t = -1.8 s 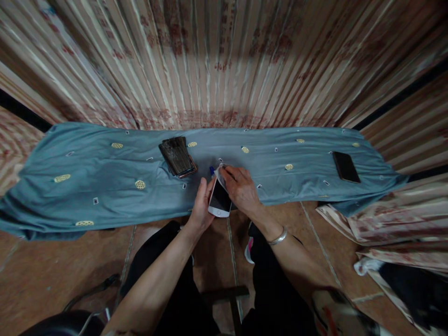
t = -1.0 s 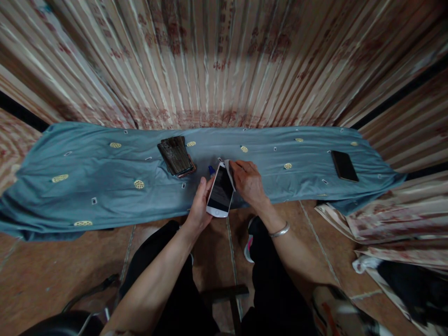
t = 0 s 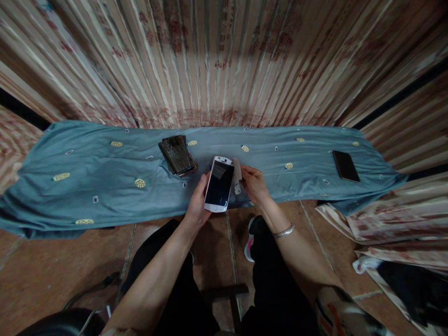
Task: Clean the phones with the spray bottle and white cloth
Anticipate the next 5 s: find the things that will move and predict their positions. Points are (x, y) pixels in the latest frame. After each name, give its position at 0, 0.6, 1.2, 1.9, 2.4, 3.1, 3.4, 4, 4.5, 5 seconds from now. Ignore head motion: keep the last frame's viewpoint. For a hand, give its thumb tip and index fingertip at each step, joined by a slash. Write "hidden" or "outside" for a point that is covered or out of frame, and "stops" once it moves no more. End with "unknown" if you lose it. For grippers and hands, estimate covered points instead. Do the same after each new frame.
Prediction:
white smartphone: (219, 184) (208, 179) (210, 180) (215, 185) (222, 189) (220, 190) (221, 189) (217, 186) (216, 186) (212, 183)
small white cloth: (237, 176) (227, 192) (228, 193) (226, 187) (227, 184) (220, 178) (224, 175) (226, 174) (223, 176) (220, 178)
left hand: (207, 173)/(219, 169) (196, 170)/(200, 164) (221, 183)/(207, 164) (223, 181)/(214, 169) (227, 186)/(222, 173) (220, 179)/(225, 174) (223, 181)/(225, 178) (215, 176)/(222, 177) (212, 174)/(220, 176) (206, 172)/(215, 171)
right hand: (235, 167)/(232, 170) (218, 183)/(216, 187) (220, 183)/(217, 185) (225, 184)/(215, 176) (227, 184)/(221, 165) (225, 183)/(216, 165) (229, 180)/(222, 160) (229, 180)/(223, 164) (229, 180)/(219, 171) (227, 182)/(215, 175)

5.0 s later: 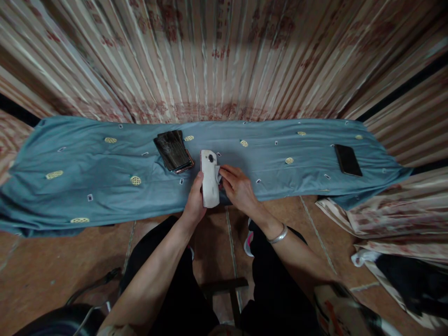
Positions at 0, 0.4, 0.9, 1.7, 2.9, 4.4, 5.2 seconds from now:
white smartphone: (209, 179) (206, 179) (203, 177) (195, 174) (209, 175) (220, 190) (220, 188)
small white cloth: (218, 175) (214, 178) (211, 182) (207, 194) (204, 192) (222, 172) (228, 170)
left hand: (203, 168)/(213, 167) (200, 169)/(208, 169) (195, 167)/(202, 168) (185, 164)/(199, 166) (198, 168)/(210, 173) (220, 178)/(224, 174) (218, 176)/(226, 177)
right hand: (225, 178)/(212, 171) (221, 182)/(210, 175) (219, 186)/(207, 181) (214, 199)/(205, 193) (212, 195)/(200, 188) (230, 174)/(220, 161) (233, 171)/(224, 161)

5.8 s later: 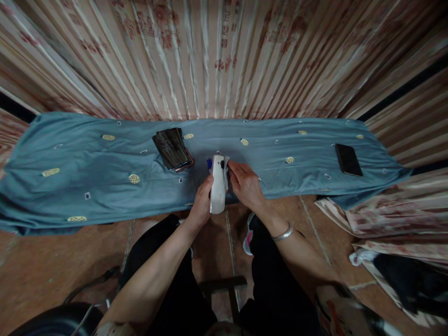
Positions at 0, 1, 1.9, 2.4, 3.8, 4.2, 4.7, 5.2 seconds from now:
white smartphone: (218, 185) (208, 178) (199, 173) (195, 173) (210, 174) (218, 187) (221, 192) (221, 192)
small white cloth: (226, 172) (215, 176) (209, 188) (206, 195) (207, 192) (215, 181) (222, 171) (227, 172)
left hand: (212, 173)/(221, 182) (199, 167)/(208, 167) (189, 163)/(198, 166) (184, 162)/(197, 163) (200, 168)/(213, 171) (213, 175)/(220, 176) (225, 179)/(229, 182) (221, 179)/(229, 181)
right hand: (231, 172)/(222, 162) (221, 181)/(211, 173) (216, 191)/(204, 184) (212, 195)/(202, 189) (211, 191)/(201, 184) (219, 182)/(210, 173) (228, 174)/(219, 165) (233, 170)/(224, 161)

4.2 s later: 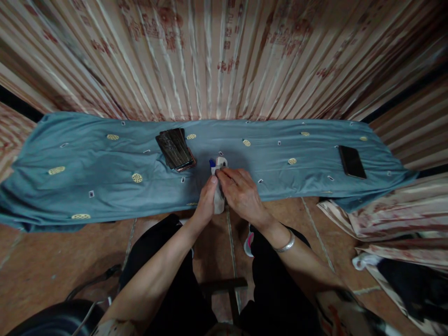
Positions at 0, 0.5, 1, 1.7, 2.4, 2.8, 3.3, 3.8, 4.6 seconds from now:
white smartphone: (220, 187) (223, 192) (223, 192) (223, 190) (220, 186) (216, 183) (212, 180) (207, 177) (201, 174)
small white cloth: (217, 181) (224, 171) (229, 172) (231, 173) (229, 174) (224, 177) (220, 178) (216, 187) (211, 196)
left hand: (216, 175)/(223, 177) (227, 179)/(231, 182) (223, 179)/(231, 182) (220, 177)/(227, 183) (214, 174)/(220, 179) (210, 172)/(215, 177) (206, 169)/(214, 172) (200, 166)/(208, 170) (192, 162)/(203, 167)
right hand: (221, 182)/(213, 173) (230, 174)/(221, 165) (235, 170)/(226, 161) (237, 170)/(227, 163) (233, 172)/(225, 166) (228, 176)/(220, 170) (225, 180)/(216, 174) (220, 188)/(212, 183) (216, 198)/(208, 192)

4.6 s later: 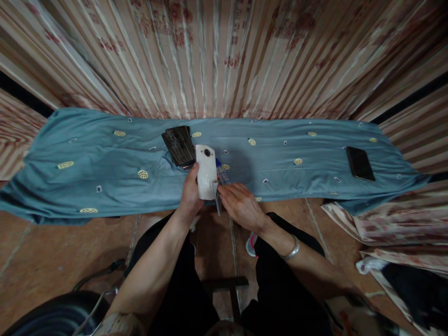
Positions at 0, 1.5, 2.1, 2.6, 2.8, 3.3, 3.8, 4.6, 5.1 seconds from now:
white smartphone: (206, 172) (211, 172) (214, 172) (219, 177) (222, 181) (225, 187) stops
small white cloth: (216, 194) (207, 199) (209, 193) (216, 186) (219, 183) (223, 175) stops
left hand: (198, 160)/(208, 165) (199, 161)/(212, 164) (202, 161)/(215, 166) (210, 166)/(220, 169) (213, 168)/(222, 168) (221, 172)/(228, 170) (222, 171)/(229, 174) (216, 168)/(225, 171) (220, 169)/(227, 171)
right hand: (221, 196)/(213, 190) (213, 198)/(205, 193) (213, 196)/(204, 188) (219, 189)/(211, 177) (223, 185)/(215, 172) (230, 179)/(218, 164) (233, 176)/(224, 160) (230, 179)/(220, 166) (230, 180)/(219, 167)

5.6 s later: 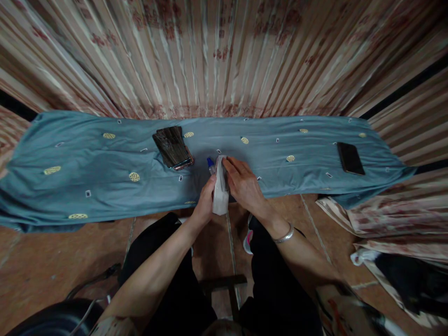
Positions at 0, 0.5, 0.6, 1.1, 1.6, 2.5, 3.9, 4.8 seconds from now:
white smartphone: (221, 188) (217, 185) (217, 185) (215, 183) (218, 185) (212, 182) (216, 184) (208, 179)
right hand: (229, 173)/(219, 160) (228, 174)/(219, 161) (227, 175)/(218, 162) (226, 177)/(215, 165) (229, 173)/(219, 160) (223, 180)/(211, 168) (227, 175)/(218, 160) (220, 182)/(210, 170)

